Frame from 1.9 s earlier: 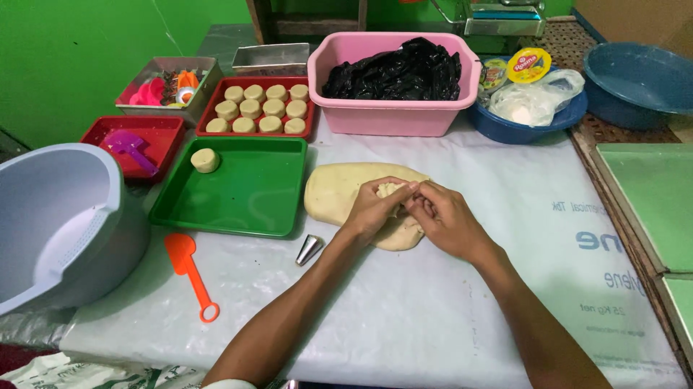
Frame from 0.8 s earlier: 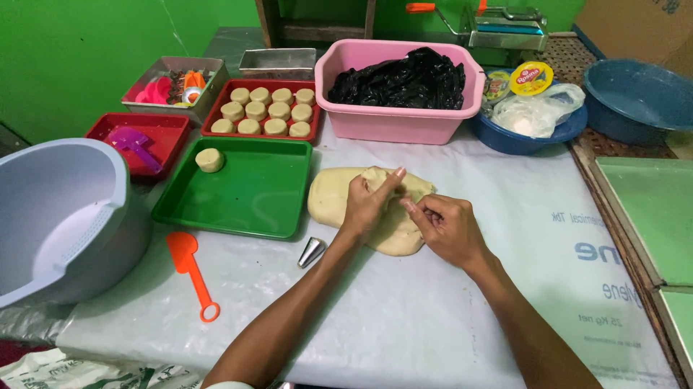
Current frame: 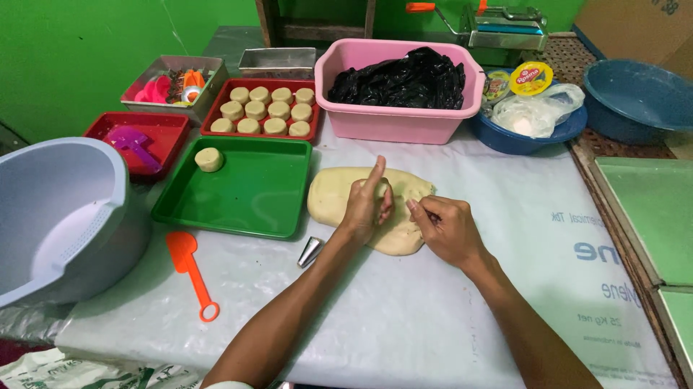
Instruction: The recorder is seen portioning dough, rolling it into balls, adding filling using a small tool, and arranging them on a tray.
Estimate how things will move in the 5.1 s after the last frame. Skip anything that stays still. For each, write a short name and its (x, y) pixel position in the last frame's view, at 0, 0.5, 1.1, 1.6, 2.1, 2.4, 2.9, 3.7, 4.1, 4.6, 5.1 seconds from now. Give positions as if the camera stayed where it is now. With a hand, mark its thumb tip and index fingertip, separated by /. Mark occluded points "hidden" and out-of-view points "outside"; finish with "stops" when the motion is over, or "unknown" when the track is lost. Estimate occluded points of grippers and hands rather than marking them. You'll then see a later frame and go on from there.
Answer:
small piece of pale dough: (380, 190) (376, 182) (380, 183) (418, 202) (398, 200) (386, 198) (383, 189) (404, 199) (390, 206) (403, 201) (428, 211)
left hand: (380, 161)/(391, 204) (394, 162)/(391, 202) (394, 161)/(388, 202) (363, 150)/(420, 186) (366, 152)/(414, 158) (360, 153)/(390, 147) (409, 169)/(411, 183) (362, 171)/(408, 182) (350, 151)/(397, 150) (371, 180)/(386, 136) (436, 220)/(417, 159)
right hand: (411, 201)/(417, 226) (414, 198)/(420, 223) (415, 197)/(418, 213) (400, 199)/(406, 164) (400, 163)/(399, 211) (374, 200)/(367, 191) (419, 178)/(420, 146) (388, 196)/(389, 165) (375, 206)/(373, 198) (419, 173)/(405, 139) (415, 221)/(440, 137)

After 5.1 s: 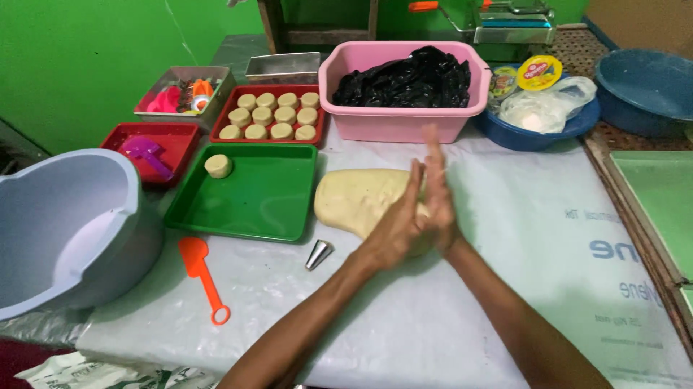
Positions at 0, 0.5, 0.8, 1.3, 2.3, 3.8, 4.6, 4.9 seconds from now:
small piece of pale dough: (422, 213) (377, 205) (428, 208) (418, 202) (384, 203) (370, 199) (387, 195) (435, 201)
left hand: (431, 222)/(412, 161) (366, 176)/(347, 132) (444, 255)/(414, 165) (428, 219)/(398, 154) (376, 191)/(353, 132) (340, 159)/(333, 120) (389, 188)/(368, 129) (451, 215)/(433, 166)
right hand: (408, 224)/(432, 138) (392, 196)/(380, 162) (461, 163)/(430, 138) (454, 170)/(441, 125) (397, 193)/(380, 166) (382, 217)/(369, 161) (435, 196)/(393, 144) (505, 156)/(465, 122)

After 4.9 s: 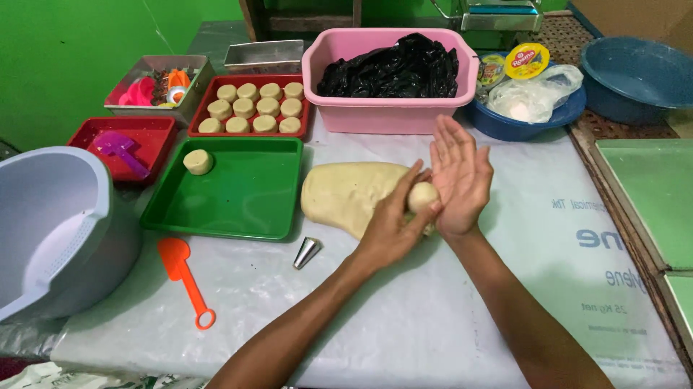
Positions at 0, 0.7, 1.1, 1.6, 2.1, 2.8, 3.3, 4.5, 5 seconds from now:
small piece of pale dough: (422, 197) (386, 179) (392, 181) (395, 193) (390, 193) (387, 193) (389, 193) (390, 193) (370, 182)
left hand: (438, 210)/(420, 161) (396, 179)/(365, 151) (408, 187)/(376, 155) (403, 184)/(374, 160) (404, 198)/(375, 155) (394, 190)/(368, 155) (399, 209)/(370, 150) (395, 189)/(372, 159) (359, 159)/(369, 150)
right hand: (491, 150)/(451, 115) (387, 197)/(382, 164) (397, 191)/(391, 174) (376, 199)/(374, 180) (377, 206)/(385, 180) (377, 209)/(366, 180) (378, 219)/(367, 176) (372, 208)/(366, 186) (366, 195)/(369, 169)

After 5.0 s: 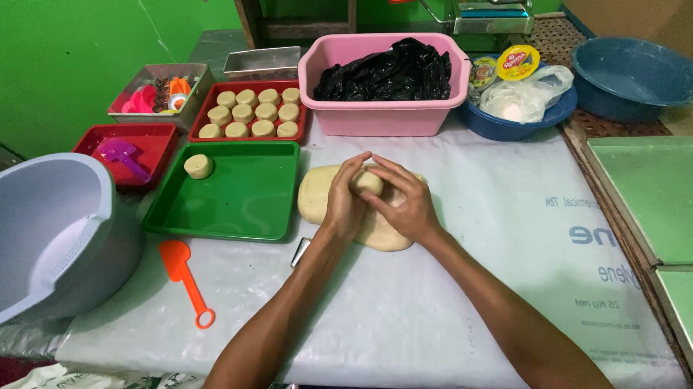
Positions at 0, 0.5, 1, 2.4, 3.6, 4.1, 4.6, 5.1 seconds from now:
small piece of pale dough: (368, 183) (380, 180) (378, 182) (390, 189) (390, 188) (386, 189) (390, 195) (385, 195)
left hand: (357, 160)/(367, 152) (371, 157)/(388, 173) (390, 171)/(391, 178) (396, 181)/(397, 182) (401, 189)/(380, 159) (390, 178)/(364, 155) (400, 203)/(374, 158) (385, 188)/(358, 156)
right hand: (365, 195)/(367, 170) (378, 194)/(375, 166) (377, 200)/(375, 163) (374, 202)/(374, 174) (376, 200)/(381, 173) (373, 204)/(366, 168) (380, 210)/(370, 184) (382, 213)/(364, 184)

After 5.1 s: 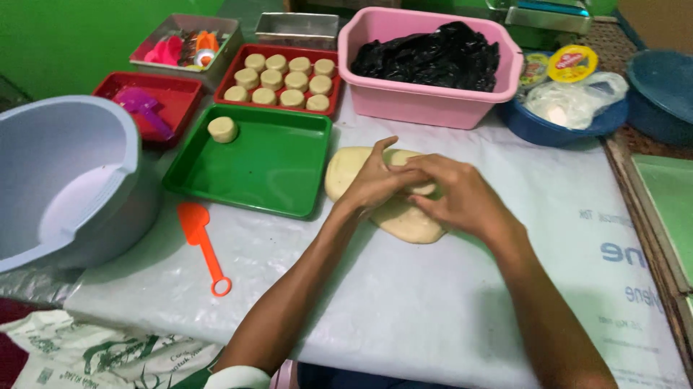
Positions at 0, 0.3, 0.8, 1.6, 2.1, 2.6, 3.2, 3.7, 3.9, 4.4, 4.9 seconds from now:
small piece of pale dough: (420, 183) (440, 119) (275, 118) (236, 127) (250, 127) stops
small piece of pale dough: hidden hidden hidden hidden hidden hidden (436, 205) (436, 190) (442, 193) (440, 192) (447, 188)
left hand: (423, 175)/(394, 139) (412, 167)/(398, 150) (412, 185)/(403, 168) (416, 180)/(403, 149) (433, 230)/(435, 174) (435, 236)/(443, 178) (436, 228)/(441, 157) (433, 206)/(438, 152) (435, 200)/(432, 139) (442, 209)/(447, 171) (437, 203)/(443, 163)
right hand: (418, 201)/(405, 168) (429, 133)/(430, 100) (275, 133)/(270, 109) (233, 141)/(235, 113) (426, 164)/(424, 136) (438, 236)/(450, 173) (438, 213)/(436, 196) (445, 194)/(435, 176) (443, 209)/(434, 175) (437, 203)/(433, 185) (444, 192)/(439, 169)

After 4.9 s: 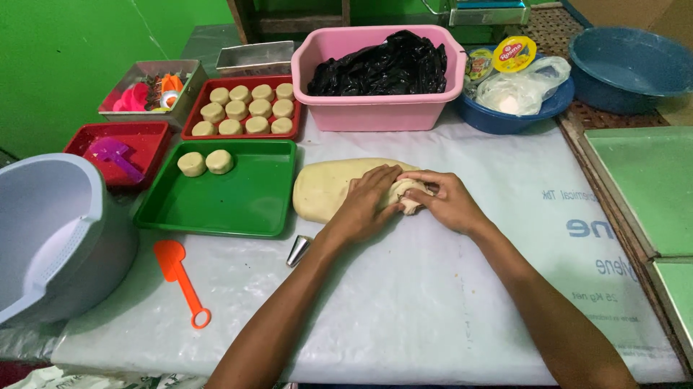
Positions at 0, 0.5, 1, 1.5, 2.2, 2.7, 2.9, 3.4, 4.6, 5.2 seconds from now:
small piece of pale dough: (409, 194) (409, 195) (409, 191) (418, 183) (417, 192) (420, 190) (428, 185) (449, 179) (425, 183) (393, 200)
left hand: (401, 210)/(402, 171) (402, 203)/(402, 173) (402, 202)/(402, 173) (401, 198)/(402, 172) (402, 200)/(403, 176) (402, 199)/(403, 175) (400, 199)/(403, 173) (400, 203)/(402, 183) (406, 207)/(408, 200) (386, 166)/(406, 184)
right hand: (407, 198)/(399, 177) (405, 230)/(403, 179) (407, 200)/(408, 179) (417, 188)/(414, 171) (411, 210)/(408, 178) (417, 195)/(415, 181) (423, 191)/(418, 176) (442, 176)/(442, 141) (436, 167)/(419, 159) (390, 201)/(390, 181)

